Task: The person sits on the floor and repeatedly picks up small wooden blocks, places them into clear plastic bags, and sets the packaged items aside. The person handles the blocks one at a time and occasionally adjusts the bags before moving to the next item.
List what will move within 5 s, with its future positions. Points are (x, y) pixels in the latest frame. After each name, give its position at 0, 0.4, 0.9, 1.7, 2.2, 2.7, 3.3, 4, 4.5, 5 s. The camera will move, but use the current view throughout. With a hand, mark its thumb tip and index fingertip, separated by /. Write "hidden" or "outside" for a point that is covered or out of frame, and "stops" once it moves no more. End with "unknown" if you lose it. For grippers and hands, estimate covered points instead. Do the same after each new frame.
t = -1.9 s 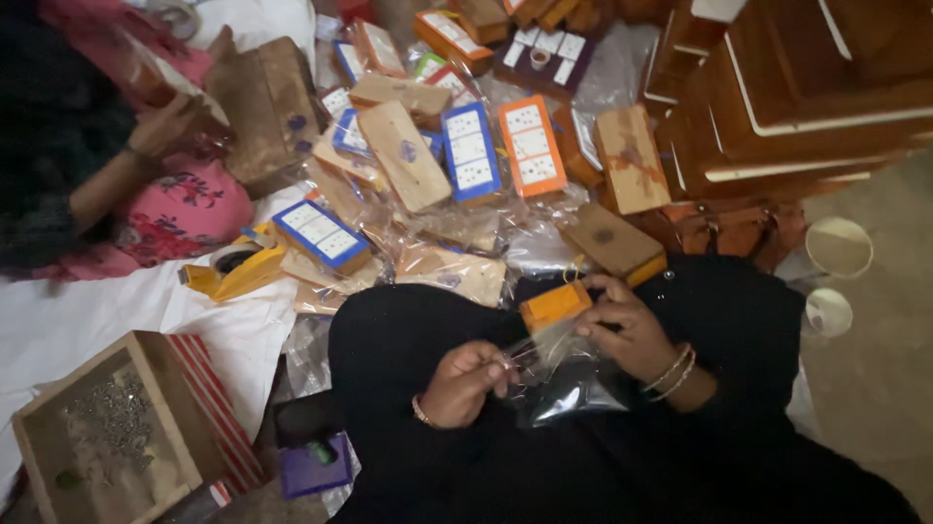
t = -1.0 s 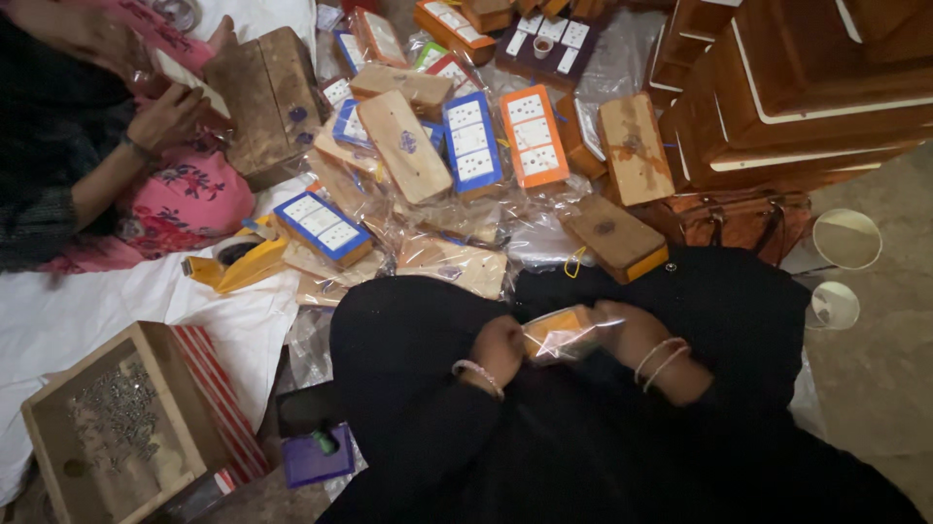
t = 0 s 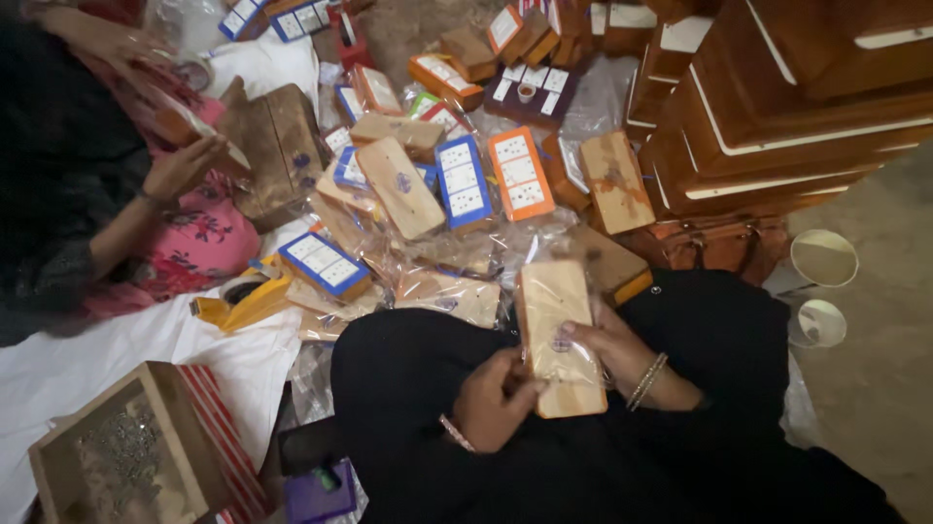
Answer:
wooden switch box with orange end: (561, 338) (523, 358) (502, 321) (349, 242) stops
clear plastic bag: (558, 323) (523, 363) (505, 343) (352, 251) stops
clear plastic bag: hidden hidden hidden hidden hidden hidden hidden hidden (566, 313) (557, 389)
left hand: (531, 378)/(521, 364) (526, 388)/(520, 394) (492, 361)/(485, 344) (360, 281)/(343, 276) (540, 296)/(536, 293) (539, 292)/(539, 283) (539, 285)/(536, 285) (528, 281)/(525, 278) (540, 336)/(537, 339) (485, 336)/(466, 326)
right hand: (569, 331)/(565, 296) (559, 359)/(535, 366) (533, 371)/(535, 313) (625, 279)/(633, 246) (628, 274)/(634, 245) (626, 274)/(632, 245) (624, 275)/(629, 246) (624, 273)/(628, 247) (603, 310)/(608, 268) (592, 326)/(584, 334)

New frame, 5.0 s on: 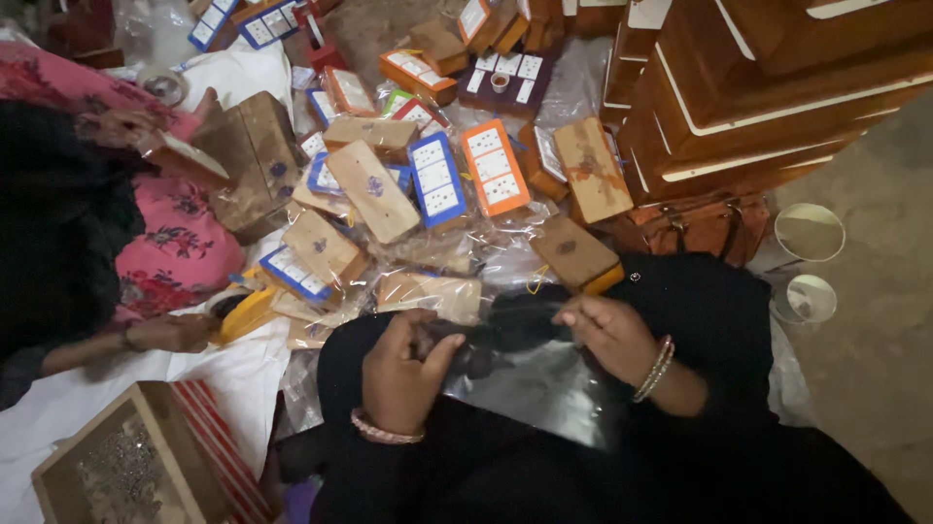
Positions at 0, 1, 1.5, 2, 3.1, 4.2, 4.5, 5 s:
orange-faced wooden switch box: (576, 255) (576, 255) (576, 255) (576, 255) (576, 255) (511, 347) (504, 348) (500, 351)
clear plastic bag: (528, 381) (608, 340) (538, 383) (554, 408) (591, 421) (519, 424) (507, 423) (510, 419)
left hand: (449, 333)/(432, 324) (537, 378)/(544, 347) (541, 390)/(529, 352) (546, 387)/(529, 390) (515, 349)/(529, 364) (478, 365)/(479, 371) (453, 361)/(459, 352) (456, 378)/(455, 380)
right hand: (564, 316)/(557, 324) (550, 384)/(551, 367) (551, 379)/(555, 368) (547, 379)/(545, 368) (644, 370)/(639, 380) (528, 368)/(525, 356) stops

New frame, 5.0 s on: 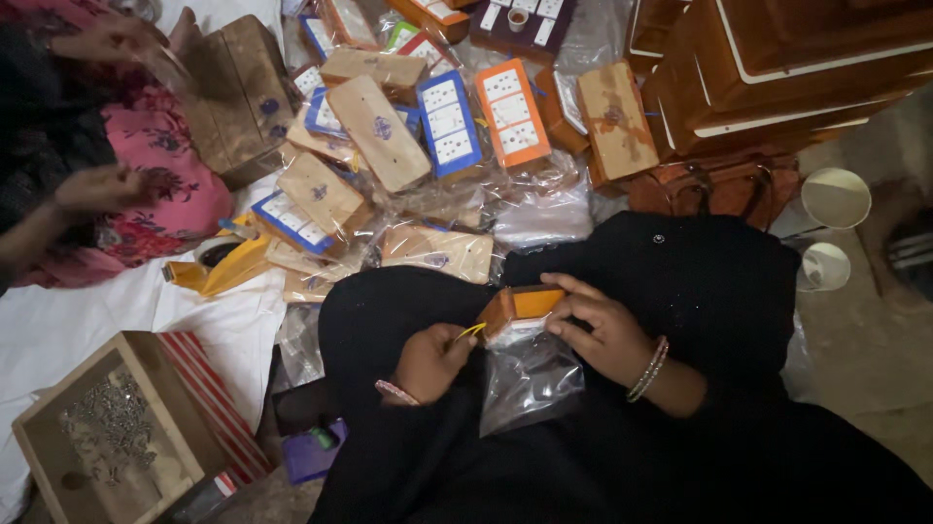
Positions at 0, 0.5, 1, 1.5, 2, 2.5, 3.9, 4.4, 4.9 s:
orange-faced wooden switch box: (522, 314) (522, 315) (522, 316) (522, 317) (526, 314) (518, 320) (528, 338) (530, 361) (532, 300)
clear plastic bag: (531, 384) (523, 383) (527, 385) (526, 388) (541, 394) (537, 389) (522, 336) (524, 343) (531, 292)
left hand: (470, 339)/(468, 341) (474, 338)/(475, 332) (468, 327)/(467, 327) (490, 344)/(480, 349) (527, 365)/(524, 337) (510, 384)/(500, 374) (472, 321)/(469, 329) (467, 326)/(464, 322) (483, 310)/(484, 305)
right hand: (550, 329)/(550, 326) (545, 336)/(545, 333) (547, 335)/(546, 331) (548, 340)/(550, 340) (550, 347)/(552, 354) (553, 337)/(556, 346) (543, 324)/(536, 309) (528, 330)/(525, 302) (537, 312)/(532, 280)

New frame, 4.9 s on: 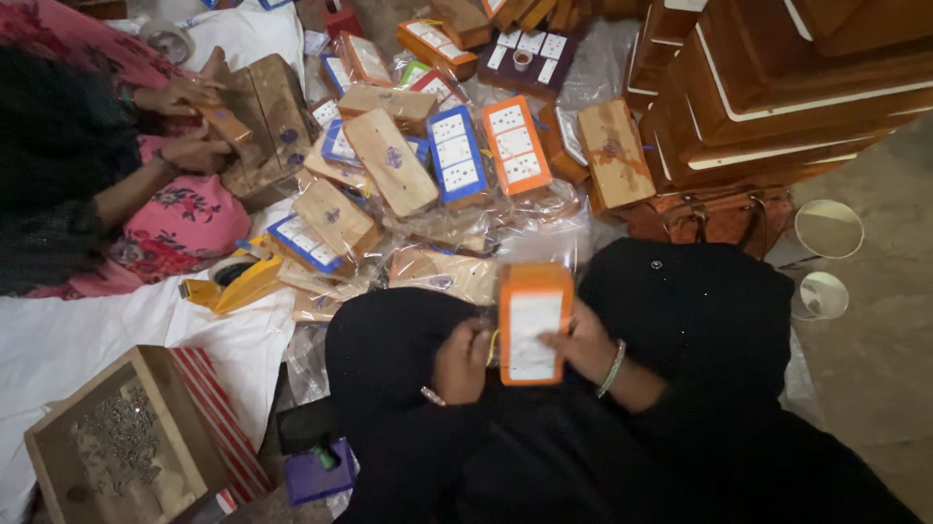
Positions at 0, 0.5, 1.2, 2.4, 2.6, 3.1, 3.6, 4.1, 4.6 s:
orange-faced wooden switch box: (534, 325) (537, 332) (519, 283) (454, 154) stops
clear plastic bag: (534, 317) (537, 338) (527, 308) (459, 170) stops
green-faced wooden switch box: (615, 154) (615, 154) (615, 154) (615, 154) (618, 151) (632, 166) (549, 327) (556, 350) (564, 353)
left hand: (487, 334)/(488, 329) (522, 366)/(515, 372) (523, 406)/(522, 404) (522, 363)/(526, 375) (522, 361)/(526, 369) (522, 354)/(527, 361) (475, 319)/(495, 321) (513, 366)/(508, 366) (528, 297)/(526, 288)
right hand: (539, 337)/(535, 306) (567, 326)/(536, 340) (557, 306)/(550, 275) (622, 180)/(651, 158) (624, 193)/(664, 166) (645, 180)/(663, 171) (565, 367)/(562, 358) (566, 396)/(551, 353) (559, 365)/(548, 346)

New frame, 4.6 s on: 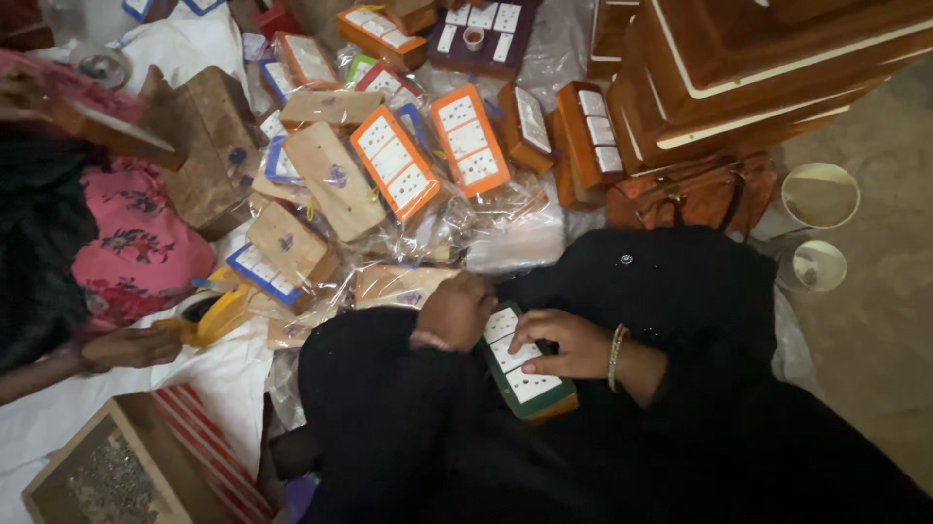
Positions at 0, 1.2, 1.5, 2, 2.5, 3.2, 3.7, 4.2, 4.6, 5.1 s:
clear plastic bag: hidden hidden hidden hidden hidden (508, 306) (557, 326) (530, 407) (554, 352) (601, 380)
left hand: (492, 303)/(490, 293) (503, 262)/(501, 258) (499, 260)/(499, 259) (493, 256)/(492, 257) (494, 262)/(496, 262) (490, 375)/(498, 364) (468, 362)/(450, 338) (516, 401)/(523, 378) (486, 386)/(494, 371) (537, 431)/(533, 430)
right hand: (526, 374)/(514, 354) (518, 355)/(510, 340) (518, 354)/(511, 340) (518, 353)/(511, 339) (518, 352)/(511, 339) (527, 311)/(526, 290) (643, 249)/(635, 249) (548, 410)/(541, 395) (565, 384)/(563, 372) (565, 422)/(551, 407)

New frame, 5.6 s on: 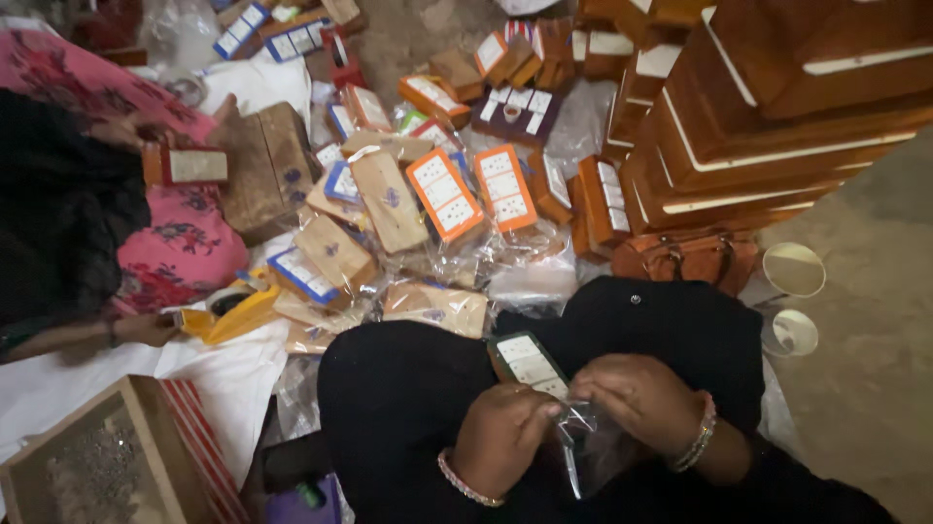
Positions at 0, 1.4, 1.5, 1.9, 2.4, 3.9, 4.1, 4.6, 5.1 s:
green-faced wooden switch box: (532, 374) (531, 378) (526, 370) (514, 336) (516, 335) (515, 346) (535, 336) (491, 347) (534, 250)
clear plastic bag: (590, 444) (582, 459) (567, 452) (514, 393) (513, 345) (512, 338) (537, 318) (491, 352) (540, 278)
left hand: (554, 409)/(555, 412) (531, 438)/(531, 439) (524, 425)/(523, 429) (471, 374)/(476, 379) (475, 337)/(476, 337) (484, 336)/(484, 330) (487, 355)/(489, 352) (498, 390)/(499, 391) (525, 412)/(514, 424)
right hand: (583, 392)/(576, 392) (580, 418)/(581, 424) (575, 406)/(575, 414) (540, 360)/(539, 358) (554, 327)/(542, 329) (518, 358)/(518, 324) (542, 331)/(537, 325) (534, 358)/(503, 372) (568, 300)/(552, 276)

